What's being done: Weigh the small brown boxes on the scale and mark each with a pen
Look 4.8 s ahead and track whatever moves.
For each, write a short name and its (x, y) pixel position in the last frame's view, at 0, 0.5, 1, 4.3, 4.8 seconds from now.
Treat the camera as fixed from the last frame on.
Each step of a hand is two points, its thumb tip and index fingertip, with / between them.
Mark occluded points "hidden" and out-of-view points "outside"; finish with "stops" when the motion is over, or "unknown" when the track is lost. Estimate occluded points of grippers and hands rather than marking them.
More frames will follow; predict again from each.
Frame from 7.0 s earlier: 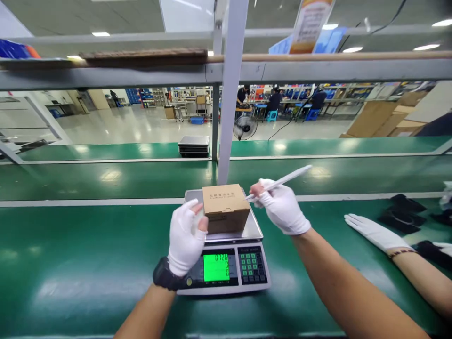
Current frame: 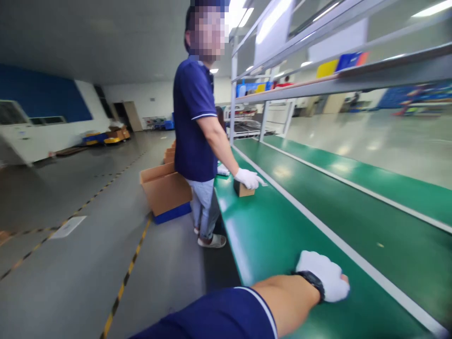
left hand: (350, 278)/(334, 278) (349, 287)/(332, 287) (349, 287)/(332, 285) unknown

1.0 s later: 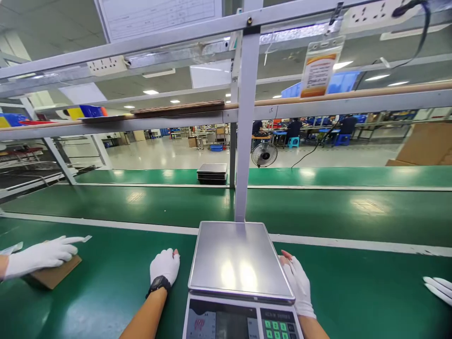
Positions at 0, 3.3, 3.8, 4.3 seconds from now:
right hand: (282, 258)/(281, 253) (286, 265)/(283, 260) (281, 266)/(277, 262) (286, 263)/(282, 259)

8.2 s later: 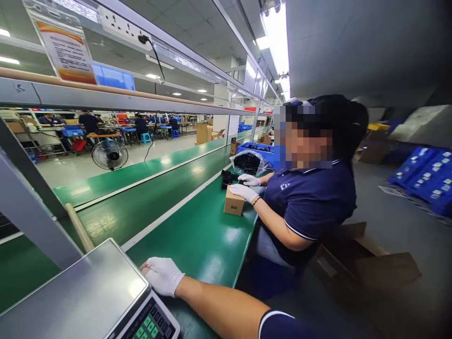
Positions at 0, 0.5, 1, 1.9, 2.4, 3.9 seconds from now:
small brown cardboard box: (234, 201) (191, 228) (191, 223) (51, 304) (51, 304) (57, 303)
white pen: hidden (192, 229) (184, 210) (171, 247) (173, 227) (36, 234)
right hand: (145, 269)/(140, 271) (185, 237)/(184, 216) (184, 216)/(182, 203) (167, 243)/(168, 239) (158, 238)/(164, 246) (4, 266)/(23, 274)

